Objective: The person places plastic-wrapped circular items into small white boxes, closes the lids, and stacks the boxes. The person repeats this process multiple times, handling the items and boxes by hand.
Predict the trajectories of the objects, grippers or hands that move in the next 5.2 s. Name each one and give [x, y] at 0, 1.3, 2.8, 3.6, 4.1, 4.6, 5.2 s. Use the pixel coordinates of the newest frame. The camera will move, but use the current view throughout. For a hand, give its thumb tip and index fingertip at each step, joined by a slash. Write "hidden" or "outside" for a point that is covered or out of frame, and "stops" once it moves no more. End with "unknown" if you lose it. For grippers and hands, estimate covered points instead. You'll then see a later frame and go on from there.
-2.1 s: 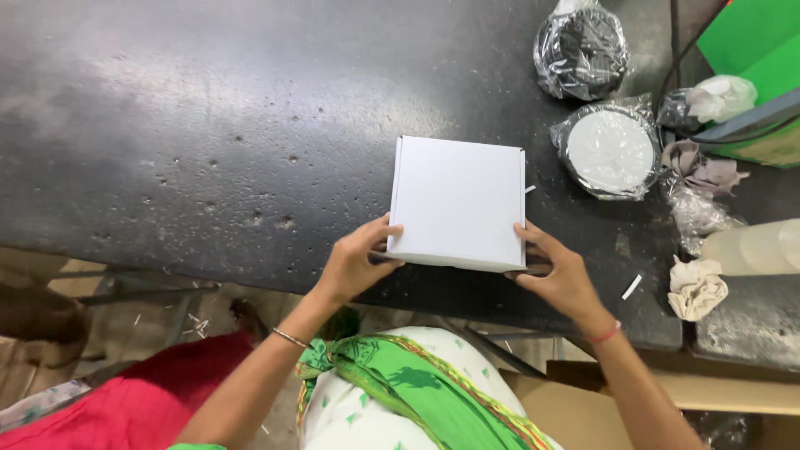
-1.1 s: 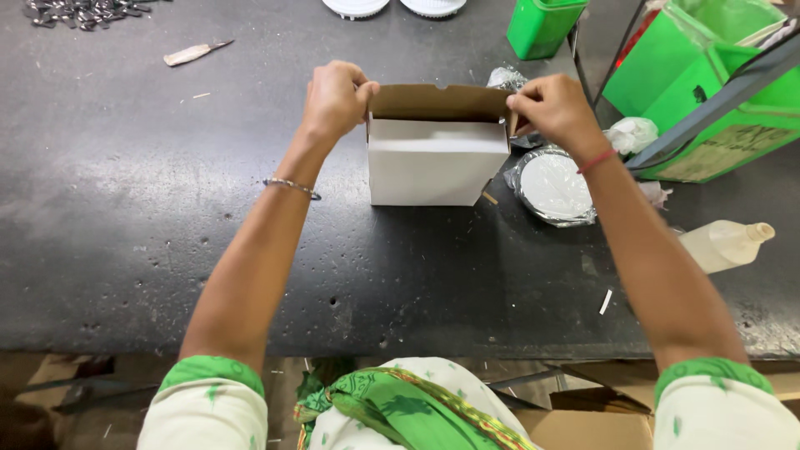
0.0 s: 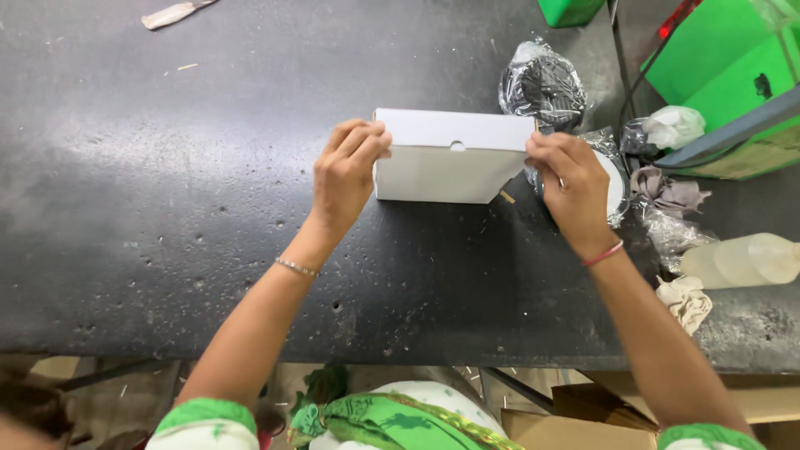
white cardboard box: [450, 156] [358, 98] stops
white cardboard box: hidden [247, 240] [399, 203] [401, 247] [416, 154] [416, 144] [419, 148]
plastic-wrapped black and white disc: [605, 183] [574, 181] [394, 257] hidden hidden hidden hidden
left hand: [383, 148]/[385, 136] [322, 273]/[314, 256] [349, 196]/[337, 148] [346, 310]/[344, 264] [355, 128]/[334, 118] [340, 75]/[335, 80] [343, 90]/[339, 90]
right hand: [529, 161]/[531, 144] [605, 189]/[613, 196] [472, 213]/[483, 175] [461, 314]/[457, 264] [503, 134]/[505, 114] [502, 105]/[501, 99] [497, 127]/[498, 103]

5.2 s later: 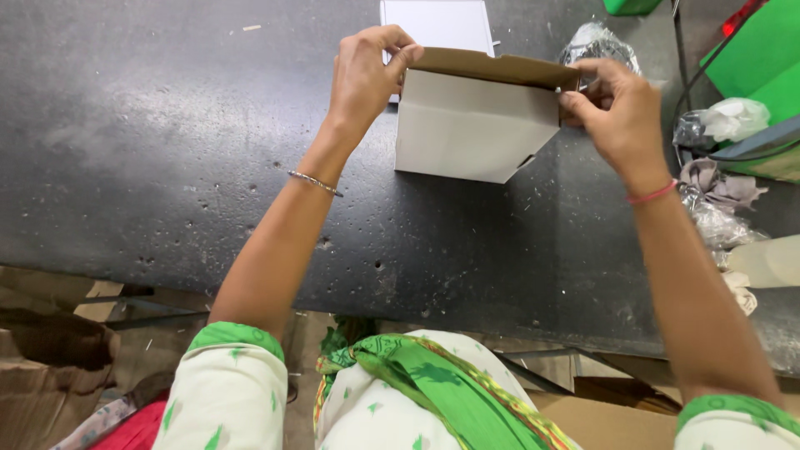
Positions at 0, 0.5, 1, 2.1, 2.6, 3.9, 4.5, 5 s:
white cardboard box: [475, 117] [474, 125] [476, 136] [443, 24] stops
white cardboard box: hidden hidden [201, 129] [299, 201] [435, 178] [437, 174] [436, 214] [438, 131]
plastic-wrapped black and white disc: [600, 50] [600, 50] [600, 50] [609, 76] [627, 118] [431, 219] hidden hidden
left hand: [420, 45]/[414, 47] [413, 108]/[414, 79] [398, 138]/[401, 133] [374, 226]/[359, 204] [491, 229]/[476, 181] [382, 158]/[376, 120] [389, 281]/[385, 242] [385, 105]/[364, 88]
right hand: [562, 96]/[566, 72] [557, 131]/[563, 102] [580, 101]/[552, 120] [532, 65]/[575, 33] [630, 141]/[642, 115] [517, 154]/[528, 121] [499, 278]/[492, 235] [525, 97]/[532, 85]

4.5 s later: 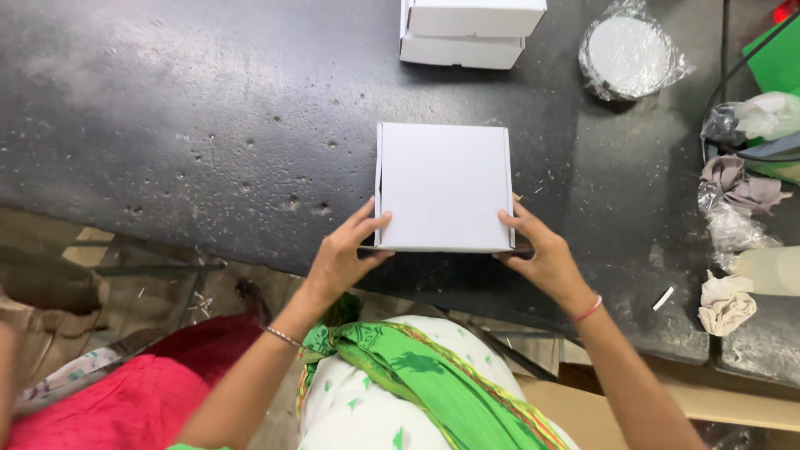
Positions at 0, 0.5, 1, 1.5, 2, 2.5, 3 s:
white cardboard box: [444, 188] [456, 96] [462, 84] [462, 88] [460, 95] [466, 100] [541, 31]
left hand: [387, 253]/[387, 212] [401, 60]/[379, 39] outside/[387, 10] [407, 95]/outside [407, 89]/[386, 61] [419, 109]/[388, 51] [464, 52]/outside
right hand: [500, 259]/[499, 215] [555, 66]/[564, 53] [575, 48]/[570, 57] [542, 103]/[574, 26] [554, 105]/[561, 100] [495, 221]/[487, 215] [573, 83]/[596, 63]

